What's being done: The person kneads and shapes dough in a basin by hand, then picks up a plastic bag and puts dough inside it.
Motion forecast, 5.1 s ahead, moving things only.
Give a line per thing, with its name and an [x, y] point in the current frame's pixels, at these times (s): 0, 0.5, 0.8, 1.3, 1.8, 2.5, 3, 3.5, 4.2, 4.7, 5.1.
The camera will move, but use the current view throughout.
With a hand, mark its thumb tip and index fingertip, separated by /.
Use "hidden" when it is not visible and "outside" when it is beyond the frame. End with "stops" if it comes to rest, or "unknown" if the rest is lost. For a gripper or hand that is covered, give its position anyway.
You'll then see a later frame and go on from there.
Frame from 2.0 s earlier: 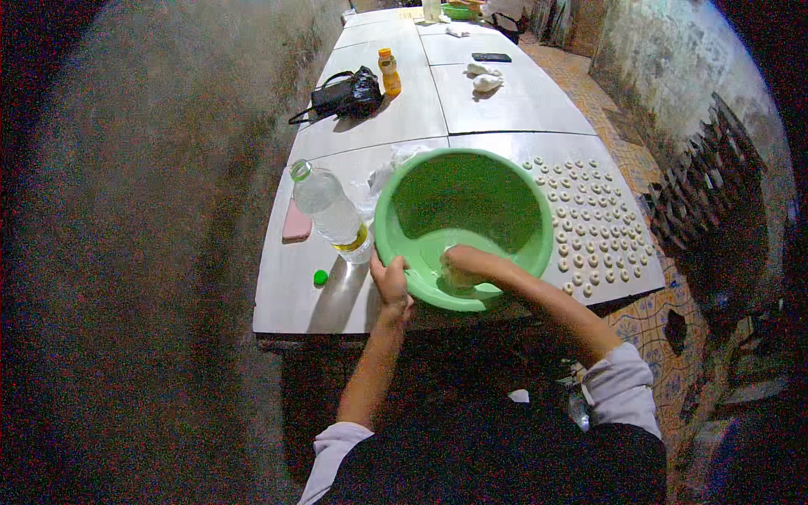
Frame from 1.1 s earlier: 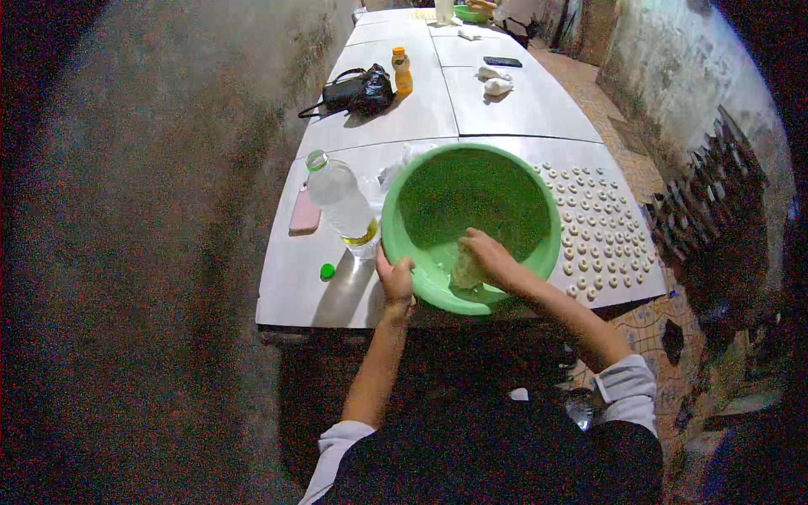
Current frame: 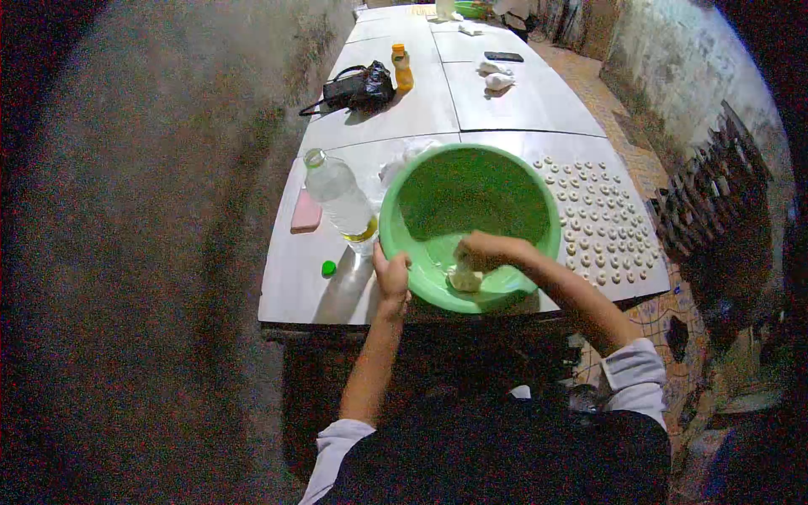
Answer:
lump of white dough: [465, 276] [466, 275] [463, 275] [477, 274] [471, 203] [502, 216] [450, 228] [491, 276] [453, 278] [468, 215] [478, 213]
left hand: [403, 250]/[393, 227] [402, 248]/[393, 230] [407, 251]/[393, 228] [401, 246]/[389, 223] [409, 244]/[393, 217] [401, 250]/[389, 223] [409, 245]/[399, 220] [399, 257]/[386, 231] [410, 255]/[395, 231] [447, 240]/[412, 200] [491, 224]/[477, 185]
right hand: [468, 270]/[468, 265] [461, 245]/[455, 243] [463, 276]/[462, 277] [477, 266]/[470, 257] [468, 207]/[461, 194] [491, 212]/[496, 212] [454, 242]/[444, 225] [498, 281]/[482, 275] [453, 269]/[449, 265] [483, 210]/[470, 201] [496, 210]/[489, 187]

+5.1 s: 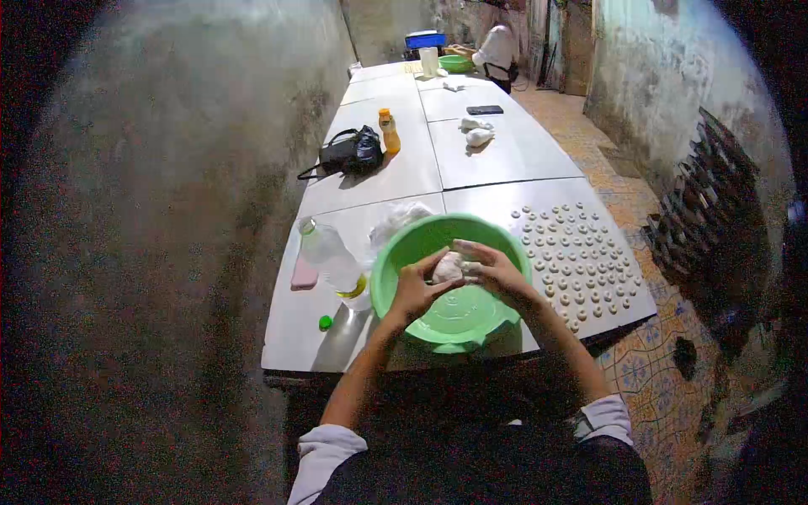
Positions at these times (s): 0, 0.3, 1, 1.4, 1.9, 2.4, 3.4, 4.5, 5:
lump of white dough: [448, 268] [449, 275] [444, 265] [441, 267] [438, 272] [419, 268] [428, 279] [460, 256] [450, 263]
left hand: [459, 276]/[446, 242] [452, 279]/[445, 263] [430, 266]/[435, 259] [439, 269]/[442, 257] [426, 270]/[427, 267] [410, 267]/[412, 264] [412, 250]/[441, 261] [400, 243]/[429, 250] [403, 251]/[416, 251]
right hand: [464, 263]/[458, 243] [458, 268]/[453, 258] [457, 259]/[455, 249] [447, 272]/[443, 245] [457, 269]/[451, 264] [479, 259]/[474, 245] [439, 282]/[422, 271] [462, 228]/[451, 229] [443, 241]/[437, 251]

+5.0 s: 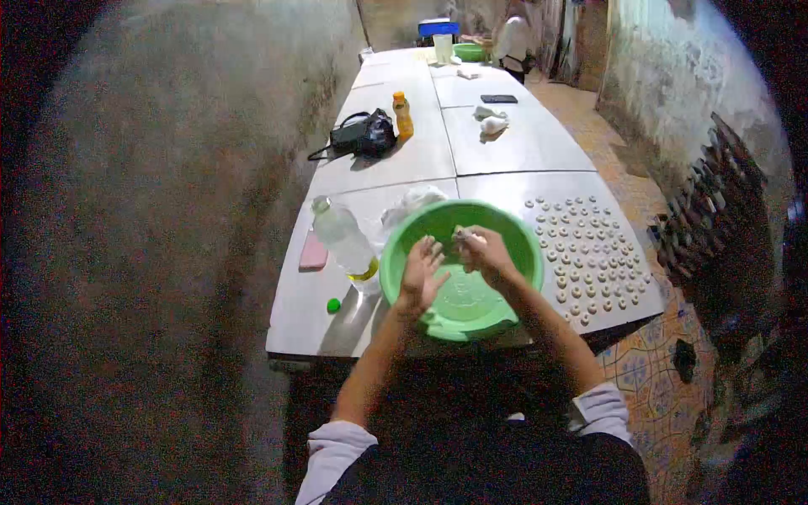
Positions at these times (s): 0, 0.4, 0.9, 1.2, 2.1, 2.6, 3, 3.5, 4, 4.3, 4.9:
lump of white dough: [468, 249] [447, 277] [458, 249] [428, 303] [436, 293] [445, 266] [474, 310] [488, 293] [473, 316] [454, 321] [491, 311]
left hand: [420, 234]/[432, 235] [399, 247]/[399, 234] [397, 287]/[392, 251] [394, 286]/[386, 254] [404, 272]/[399, 263] [400, 262]/[395, 251] [393, 267]/[390, 258] [398, 277]/[389, 263] [396, 290]/[386, 281] [406, 292]/[388, 278] [404, 298]/[395, 285]
right hand: [462, 226]/[455, 235] [452, 250]/[447, 239] [452, 248]/[455, 242] [435, 306]/[427, 301] [439, 286]/[434, 277] [450, 274]/[441, 267] [476, 307]/[471, 304] [484, 286]/[485, 280] [473, 304]/[464, 297] [460, 323]/[448, 311] [491, 296]/[483, 295]

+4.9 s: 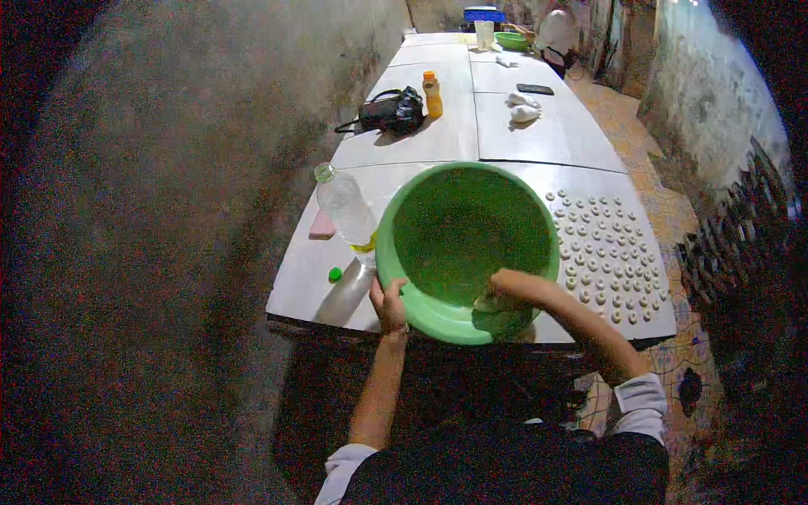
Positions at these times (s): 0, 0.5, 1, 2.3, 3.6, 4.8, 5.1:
lump of white dough: [489, 302] [456, 309] [432, 237] [452, 236] [460, 221] [450, 239] [454, 261]
left hand: [398, 274]/[391, 260] [405, 269]/[402, 257] [438, 245]/[408, 209] [440, 239]/[451, 239] [420, 207]/[469, 227] [428, 222]/[435, 212] [459, 247]/[459, 216]
right hand: [492, 286]/[484, 284] [451, 301]/[453, 297] [459, 234]/[450, 227] [475, 249]/[468, 238] [463, 225]/[461, 207] [472, 221]/[459, 216] [460, 242]/[458, 221]

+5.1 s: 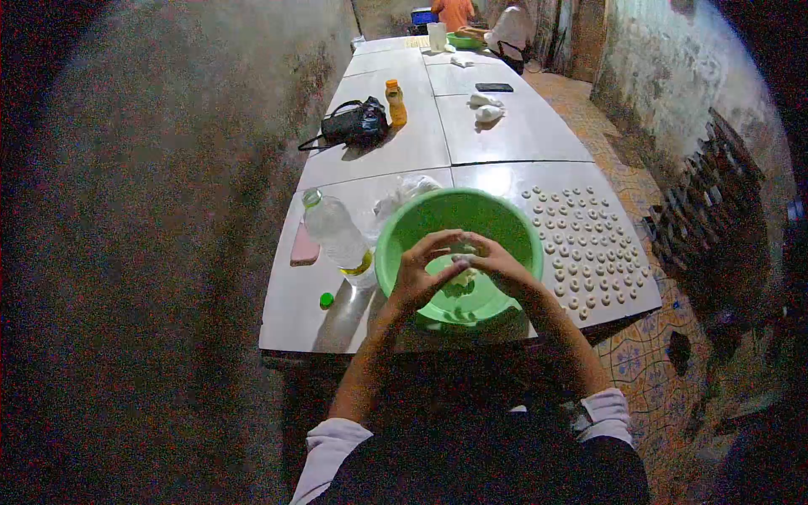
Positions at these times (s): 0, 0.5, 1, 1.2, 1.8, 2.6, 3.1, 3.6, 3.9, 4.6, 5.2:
left hand: [464, 261]/[460, 231] [470, 276]/[470, 260] [472, 271]/[473, 254] [466, 271]/[468, 257] [469, 263]/[468, 243] [452, 257]/[450, 260] [459, 256]/[459, 244] [474, 271]/[477, 263] [465, 267]/[466, 262] [464, 272]/[461, 263] [449, 256]/[449, 248]
right hand: [461, 256]/[453, 233] [463, 271]/[458, 232] [464, 266]/[455, 230] [465, 266]/[458, 230] [468, 256]/[467, 228] [475, 257]/[478, 229] [511, 215]/[476, 222] [522, 215]/[477, 227] [522, 216]/[475, 229] [520, 215]/[476, 226] [523, 213]/[479, 219]

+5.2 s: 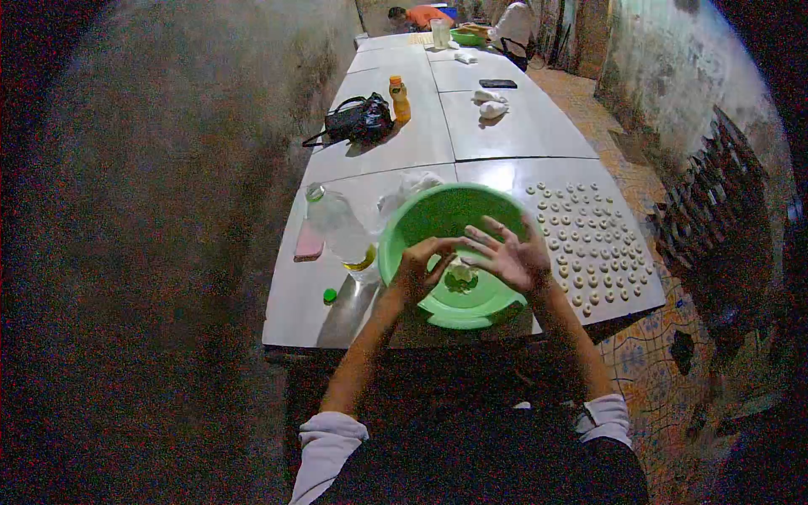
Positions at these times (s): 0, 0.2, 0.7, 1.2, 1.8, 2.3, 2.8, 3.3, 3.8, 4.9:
lump of white dough: [462, 270] [462, 270] [462, 270] [462, 270] [462, 270] [462, 270] [462, 270] [459, 269] [448, 253] [446, 234]
left hand: [452, 251]/[452, 242] [448, 256]/[447, 247] [439, 247]/[445, 232] [461, 256]/[464, 245] [448, 241]/[447, 227] [455, 247]/[451, 238] [457, 254]/[446, 231] [438, 257]/[437, 242] [451, 266]/[437, 233] [442, 240]/[445, 233]
right hand: [526, 208]/[482, 214] [522, 207]/[480, 212] [524, 211]/[475, 219] [491, 244]/[467, 228] [530, 215]/[476, 220] [527, 218]/[474, 225] [470, 260]/[460, 245] [455, 256]/[451, 261] [454, 242]/[449, 239] [464, 244]/[461, 218]

